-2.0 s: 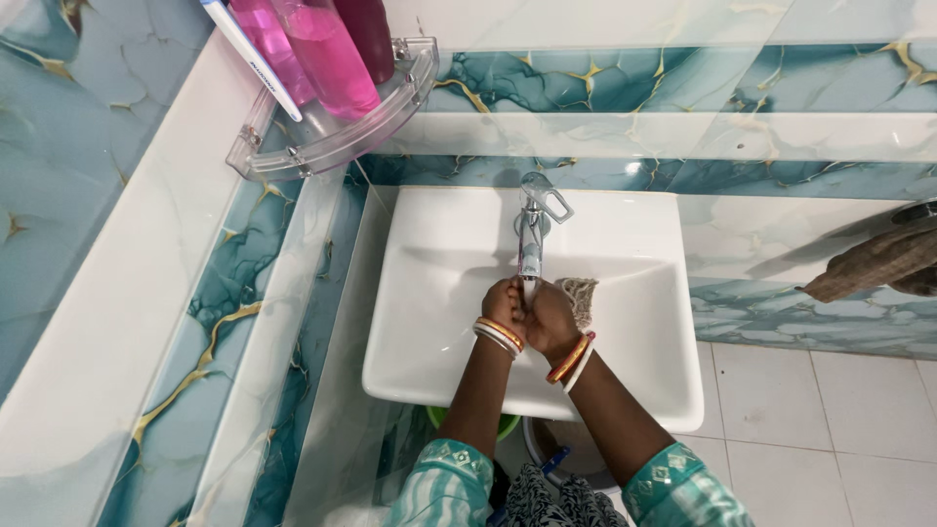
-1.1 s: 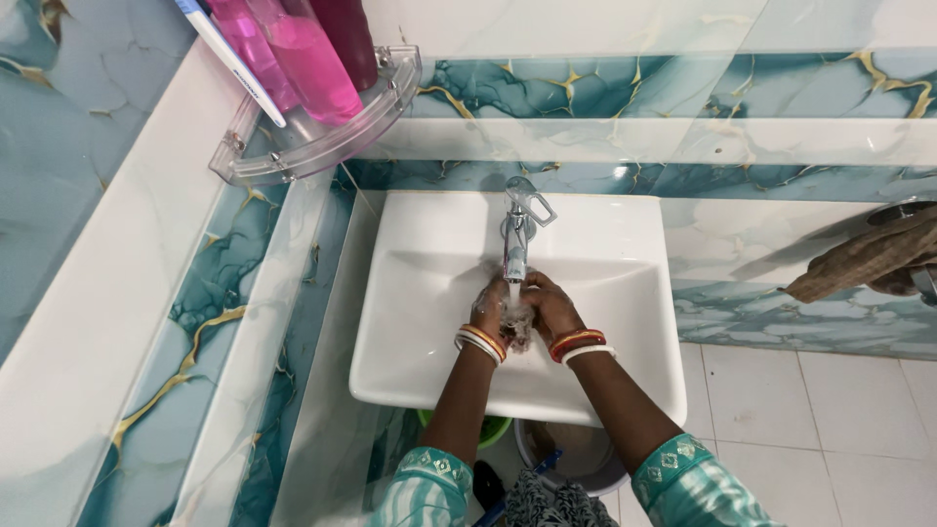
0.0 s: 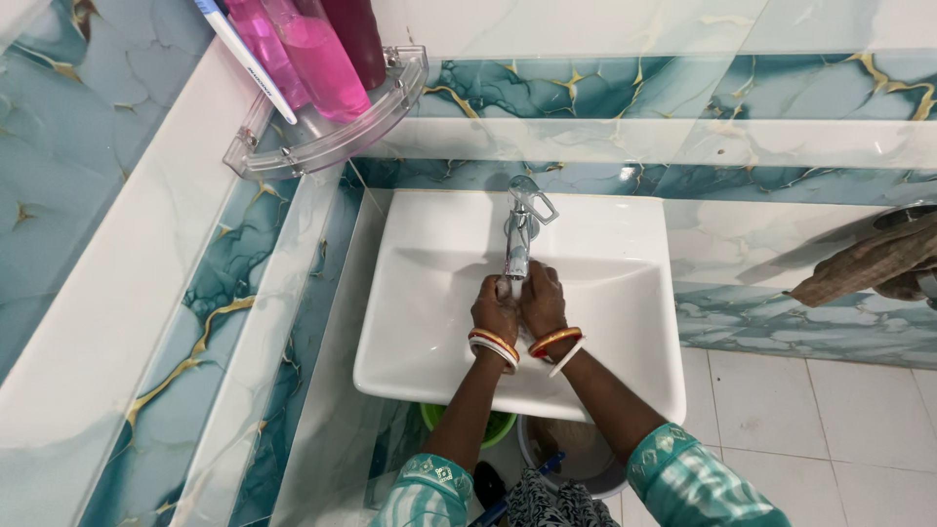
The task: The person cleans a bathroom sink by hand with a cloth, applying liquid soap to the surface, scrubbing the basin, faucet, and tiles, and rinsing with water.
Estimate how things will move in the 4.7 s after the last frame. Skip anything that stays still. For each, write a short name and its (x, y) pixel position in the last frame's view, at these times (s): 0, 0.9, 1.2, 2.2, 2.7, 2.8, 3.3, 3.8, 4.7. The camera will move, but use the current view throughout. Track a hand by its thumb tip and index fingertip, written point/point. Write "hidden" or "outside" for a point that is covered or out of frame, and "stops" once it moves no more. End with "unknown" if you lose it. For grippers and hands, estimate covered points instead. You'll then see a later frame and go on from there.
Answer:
small grey-brown cleaning cloth: (509, 296) (529, 310) (500, 304) (543, 298) (483, 301) (473, 324) (464, 354) (544, 298) (593, 257)
left hand: (506, 291)/(504, 283) (508, 283)/(508, 287) (482, 265)/(494, 272) (508, 310)/(512, 301) (464, 305)/(455, 295) (455, 303)/(445, 291) (457, 323)/(455, 306) (539, 326)/(534, 311) (570, 266)/(565, 266)
right hand: (525, 282)/(524, 269) (549, 276)/(544, 270) (515, 283)/(512, 270) (548, 339)/(516, 324) (479, 329)/(465, 312) (477, 363)/(456, 347) (489, 363)/(465, 343) (549, 318)/(531, 307) (582, 305)/(565, 276)

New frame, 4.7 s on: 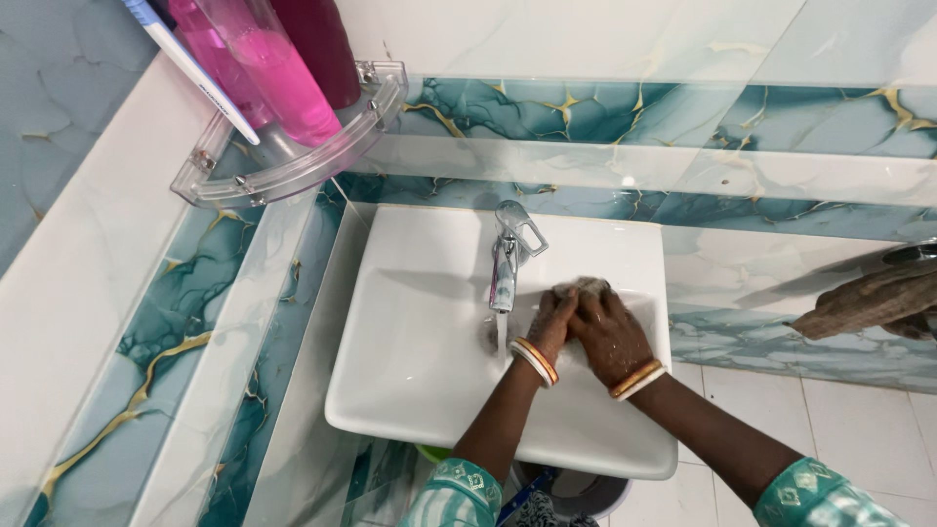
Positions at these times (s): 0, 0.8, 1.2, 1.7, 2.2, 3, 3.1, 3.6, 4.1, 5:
small grey-brown cleaning cloth: (586, 290) (535, 217) (650, 255) (469, 299) (629, 301) (644, 292) (616, 294) (617, 348) (558, 368) (442, 407)
left hand: (562, 293)/(556, 292) (489, 301)/(497, 292) (543, 301)/(550, 297) (466, 317)/(474, 313) (623, 316)/(615, 310) (644, 312)/(629, 307) (613, 300)/(613, 306) (612, 355)/(605, 345) (507, 342)/(504, 315) (452, 434)/(443, 424)
right hand: (573, 339)/(556, 309) (527, 256)/(524, 222) (636, 303)/(627, 260) (493, 336)/(490, 312) (638, 345)/(634, 325) (649, 340)/(644, 320) (626, 327)/(615, 311) (622, 387)/(613, 364) (522, 352)/(509, 328) (480, 456)/(455, 425)

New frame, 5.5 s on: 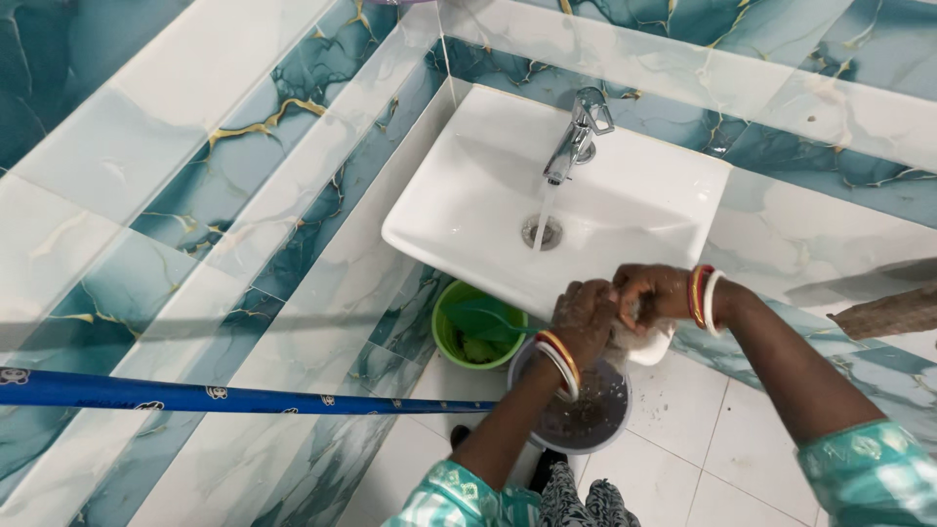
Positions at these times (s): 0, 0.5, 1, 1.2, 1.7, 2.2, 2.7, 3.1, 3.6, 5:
small grey-brown cleaning cloth: (630, 328) (526, 250) (429, 183) (445, 189) (483, 201) (458, 222) (429, 247) (433, 263) hidden hidden
left hand: (614, 306)/(609, 295) (542, 261)/(541, 250) (442, 221)/(432, 200) (396, 214)/(386, 195) (498, 234)/(474, 199) (498, 252)/(496, 219) (429, 288)/(440, 270) (432, 300)/(452, 279) (465, 312)/(482, 288) (516, 347)/(538, 327)
right hand: (637, 330)/(628, 322) (530, 281)/(523, 264) (429, 213)/(436, 172) (390, 232)/(375, 206) (504, 232)/(484, 208) (491, 252)/(495, 225) (444, 290)/(432, 275) (458, 303)/(445, 290) (484, 322)/(471, 305) (541, 364)/(523, 346)

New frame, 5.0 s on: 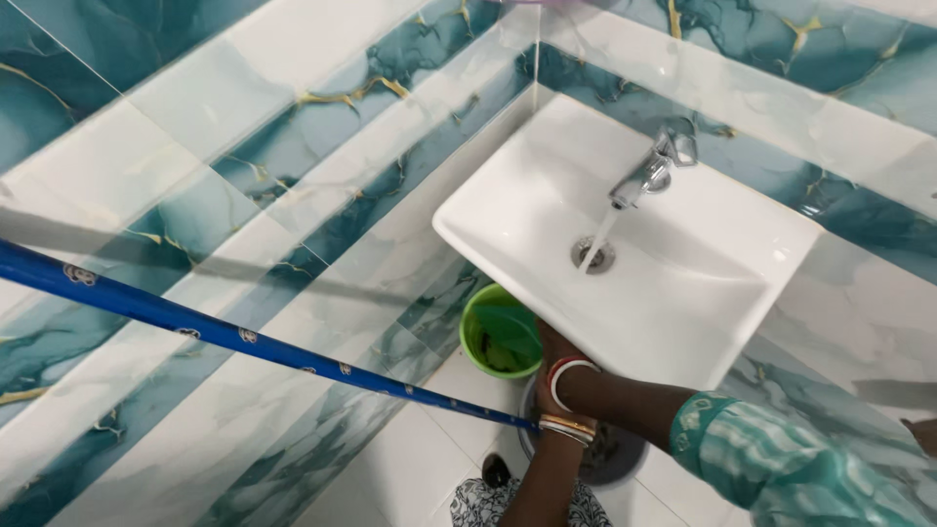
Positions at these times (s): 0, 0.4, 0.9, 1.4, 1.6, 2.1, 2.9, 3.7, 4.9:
small grey-brown cleaning cloth: hidden (601, 382) (568, 260) (634, 269) (666, 273) (763, 286) (604, 324) (749, 323) (714, 215)
left hand: (537, 361)/(564, 345) (626, 411)/(613, 385) (584, 268)/(579, 250) (568, 316)/(564, 298) (605, 362)/(605, 341) (748, 367)/(750, 303) (566, 340)/(578, 319) (719, 380)/(737, 314) (689, 317)/(676, 252)
right hand: (559, 384)/(544, 361) (646, 410)/(608, 392) (561, 300)/(557, 282) (578, 322)/(569, 306) (610, 373)/(602, 344) (742, 309)/(751, 284) (577, 353)/(596, 319) (735, 358)/(764, 300) (688, 247)/(701, 204)

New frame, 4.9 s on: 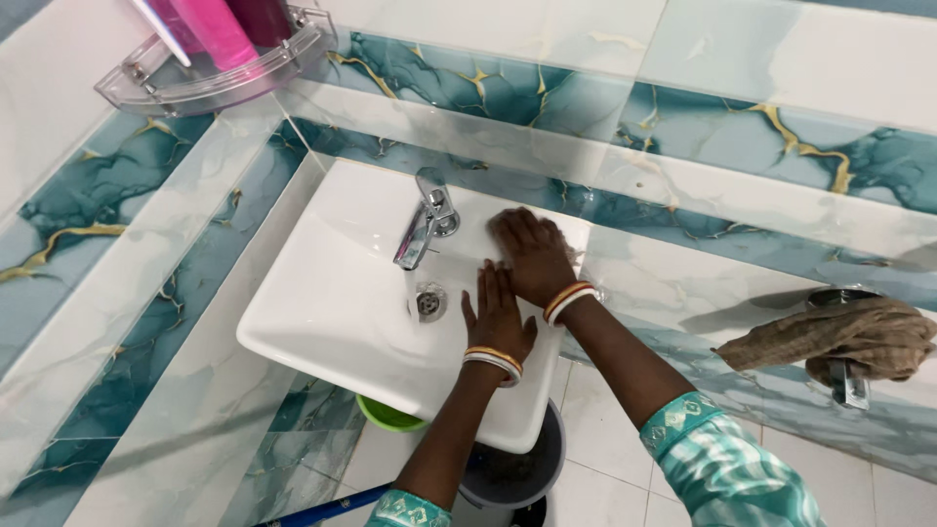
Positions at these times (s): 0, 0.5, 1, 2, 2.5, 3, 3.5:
small grey-brown cleaning cloth: (515, 227) (414, 271) (399, 245) (365, 188) (332, 179) (300, 170) hidden
left hand: (528, 323)/(498, 267) (397, 276)/(406, 276) (404, 266)/(417, 267) (340, 235)/(343, 225) (421, 274)/(439, 281) (281, 250)/(287, 236) (209, 281)/(219, 267)
right hand: (503, 262)/(501, 220) (403, 284)/(403, 265) (376, 279)/(374, 255) (365, 198)/(375, 175) (440, 312)/(449, 285) (304, 193)/(297, 166) (284, 307)/(280, 298)

